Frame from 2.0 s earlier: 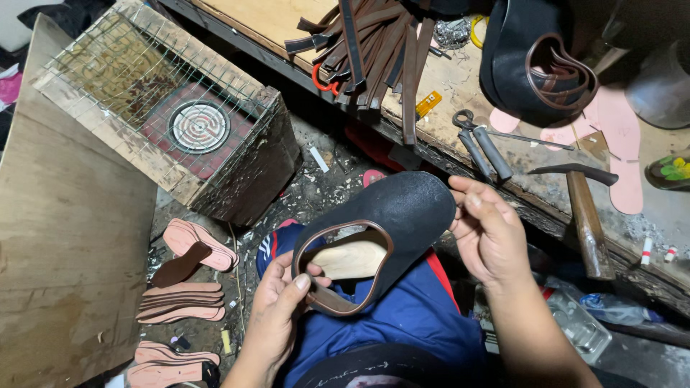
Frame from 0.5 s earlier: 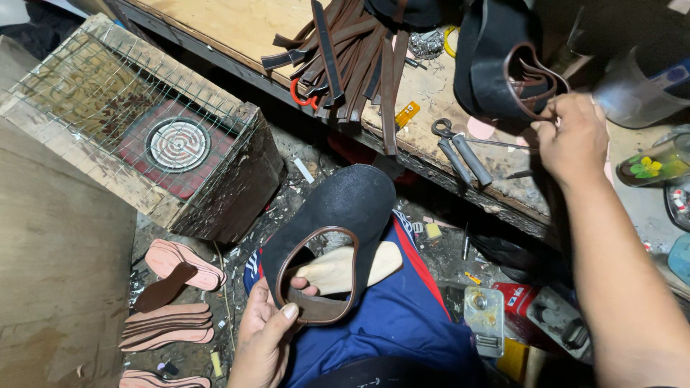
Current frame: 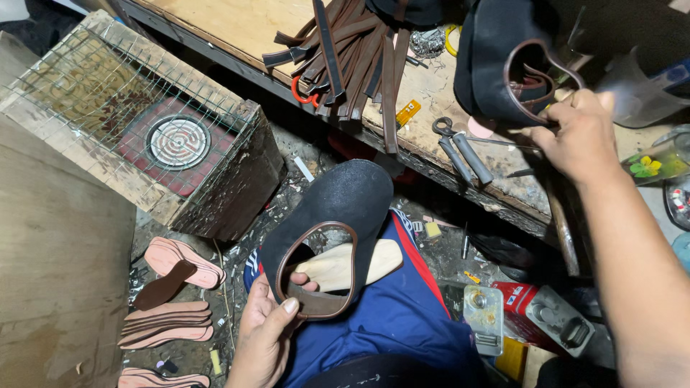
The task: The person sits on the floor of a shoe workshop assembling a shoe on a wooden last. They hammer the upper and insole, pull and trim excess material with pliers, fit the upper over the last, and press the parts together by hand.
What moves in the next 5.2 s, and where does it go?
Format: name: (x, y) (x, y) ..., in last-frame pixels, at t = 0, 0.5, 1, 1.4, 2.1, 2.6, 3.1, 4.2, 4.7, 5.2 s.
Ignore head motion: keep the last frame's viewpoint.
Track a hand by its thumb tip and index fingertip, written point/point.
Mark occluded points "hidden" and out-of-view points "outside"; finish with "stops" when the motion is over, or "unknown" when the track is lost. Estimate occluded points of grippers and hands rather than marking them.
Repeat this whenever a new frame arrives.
black shoe upper with brown trim: (332, 228) (309, 215) (287, 214) (284, 207) (216, 290) (222, 284) (256, 189) (503, 62) stops
black shoe upper with brown trim: (515, 54) (423, 157) (379, 202) (376, 198) (376, 224) (376, 222) (382, 267) (376, 260) (372, 242) (357, 265)
left hand: (293, 299)/(290, 270) (290, 301)/(283, 267) (288, 303)/(272, 264) (276, 300)/(260, 258) (284, 286)/(315, 303) (240, 281)/(300, 268) (275, 273)/(224, 242) (363, 330)/(349, 298) (353, 302)/(363, 283) (274, 294)/(305, 266)
right hand: (525, 128)/(542, 115) (427, 257)/(432, 234) (404, 295)/(387, 279) (409, 300)/(396, 280) (453, 219)/(443, 239) (469, 217)/(446, 239) (375, 358)/(379, 335) (524, 128)/(530, 101) (397, 337)/(398, 317) (436, 230)/(425, 217)

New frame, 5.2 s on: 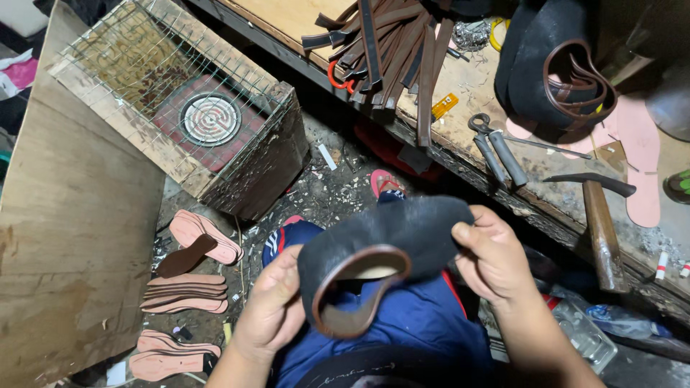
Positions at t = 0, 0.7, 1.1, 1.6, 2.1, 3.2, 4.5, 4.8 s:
black shoe upper with brown trim: (379, 253) (370, 230) (356, 240) (251, 214) (139, 210) (199, 120) (193, 117) (187, 109)
left hand: (294, 274)/(325, 250) (312, 298)/(262, 228) (266, 257)/(277, 239) (188, 261)/(201, 245) (136, 234)/(124, 228) (175, 146)/(162, 135) (173, 146)/(161, 137) (161, 139)/(162, 132)
right hand: (460, 228)/(450, 214) (461, 217)/(451, 202) (431, 201)/(424, 188) (424, 206)/(421, 198) (453, 228)/(446, 218) (459, 225)/(456, 218) stops

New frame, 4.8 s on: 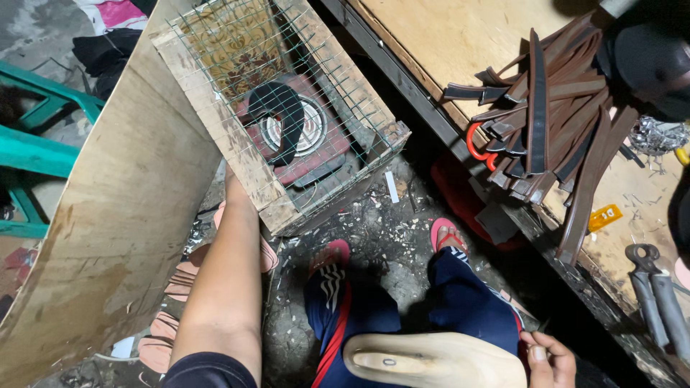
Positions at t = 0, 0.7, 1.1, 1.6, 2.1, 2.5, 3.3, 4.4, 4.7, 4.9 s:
black shoe upper with brown trim: (276, 113) (196, 198) (400, 343) (409, 369) (419, 370) (426, 352) (461, 365) (456, 362) stops
wooden shoe last: (433, 361) (433, 361) (433, 361) (433, 361) (433, 361) (433, 361) (457, 385) (453, 377) (452, 374) (451, 370)
left hand: (241, 139)/(243, 130) (180, 226)/(187, 217) outside/(311, 310) outside/(321, 330) (313, 375)/(302, 319) (336, 342)/(325, 313) (380, 344)/(379, 331) (371, 324)/(373, 326) (368, 317)/(359, 315) (369, 313)/(358, 313)
right hand: (538, 334)/(540, 323) (540, 336)/(534, 323) (535, 369)/(515, 331) outside/(510, 368) (517, 383)/(510, 370) (508, 357)/(508, 357) (540, 371)/(541, 368) (532, 376)/(535, 371) stops

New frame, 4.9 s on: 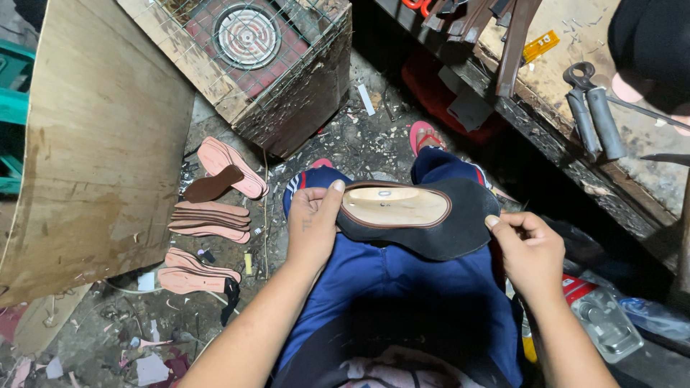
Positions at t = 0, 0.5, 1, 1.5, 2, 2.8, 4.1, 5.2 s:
black shoe upper with brown trim: (420, 218) (425, 221) (428, 235) (416, 224) (348, 176) (339, 188) (332, 184) (419, 196)
wooden shoe last: (408, 210) (415, 223) (430, 272) (418, 256) (344, 174) (336, 194) (325, 188) (423, 222)
left hand: (337, 186)/(331, 193) (341, 218)/(343, 212) (439, 197)/(428, 154) (430, 146)/(428, 154) (302, 104)/(319, 109) (290, 131)/(310, 130) (264, 140)/(290, 130) (416, 239)/(380, 177)
right hand: (492, 220)/(496, 221) (511, 195)/(508, 202) (448, 133)/(452, 133) (428, 118)/(425, 119) (413, 219)/(400, 228) (373, 253)/(383, 226) (402, 227)/(403, 220) (449, 219)/(479, 161)

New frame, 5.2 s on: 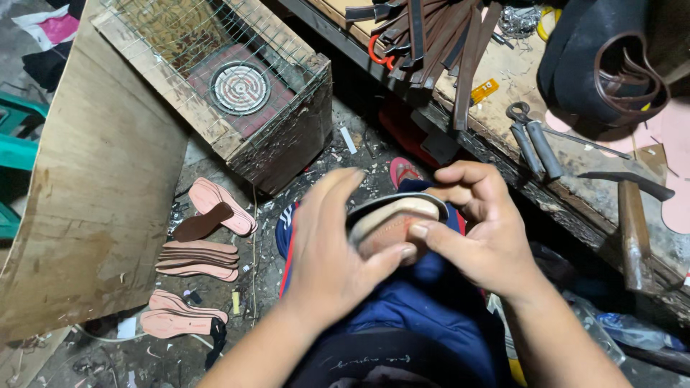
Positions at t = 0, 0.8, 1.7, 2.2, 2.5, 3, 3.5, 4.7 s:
black shoe upper with brown trim: (394, 210) (398, 236) (315, 192) (347, 209) (361, 243) (363, 261) (365, 210) (291, 182)
wooden shoe last: (394, 224) (399, 249) (316, 203) (349, 216) (346, 236) (352, 252) (354, 221) (302, 203)
metal pliers with gray handles: (530, 139) (530, 139) (551, 114) (496, 212) (455, 298) (468, 322) (398, 228) (309, 206)
left hand: (393, 249)/(359, 194) (413, 242)/(420, 209) (321, 197)/(309, 159) (360, 230)/(353, 186) (401, 270)/(411, 240) (415, 302)/(435, 277) (371, 234)/(365, 186) (278, 196)/(282, 165)
right hand: (421, 230)/(442, 179) (427, 197)/(430, 198) (551, 134)/(563, 123) (486, 237)/(468, 206) (450, 336)/(421, 298) (462, 360)/(454, 325) (378, 243)/(397, 228) (321, 231)/(329, 196)

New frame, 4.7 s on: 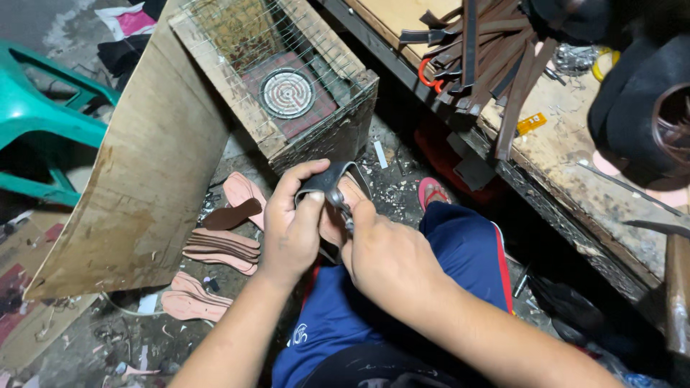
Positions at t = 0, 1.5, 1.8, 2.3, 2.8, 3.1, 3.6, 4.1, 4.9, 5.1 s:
black shoe upper with brown trim: (329, 189) (350, 252) (339, 217) (350, 227) (373, 251) (375, 256) (386, 249) (390, 237) (385, 244) (387, 247)
wooden shoe last: (336, 210) (345, 238) (342, 228) (347, 237) (373, 251) (375, 253) (383, 248) (392, 241) (387, 250) (388, 252)
metal pliers with gray handles: (345, 213) (400, 286) (368, 236) (370, 237) (356, 289) (396, 305) (394, 284) (385, 276) (370, 280) (368, 284)
left hand: (315, 200)/(322, 171) (338, 265)/(353, 234) (327, 218)/(331, 190) (334, 235)/(341, 200) (336, 262)/(347, 237) (351, 276)/(356, 250) (348, 275)/(351, 247) (353, 261)/(364, 237) (340, 269)/(354, 243) (344, 277)/(357, 243)
right hand: (350, 239)/(363, 206) (389, 302)/(382, 300) (352, 245)/(359, 231) (363, 250)/(380, 232) (366, 316)/(355, 299) (402, 319)/(394, 313) (389, 301)/(394, 285) (389, 295)/(388, 267) (376, 301)/(381, 281) (384, 313)/(391, 295)

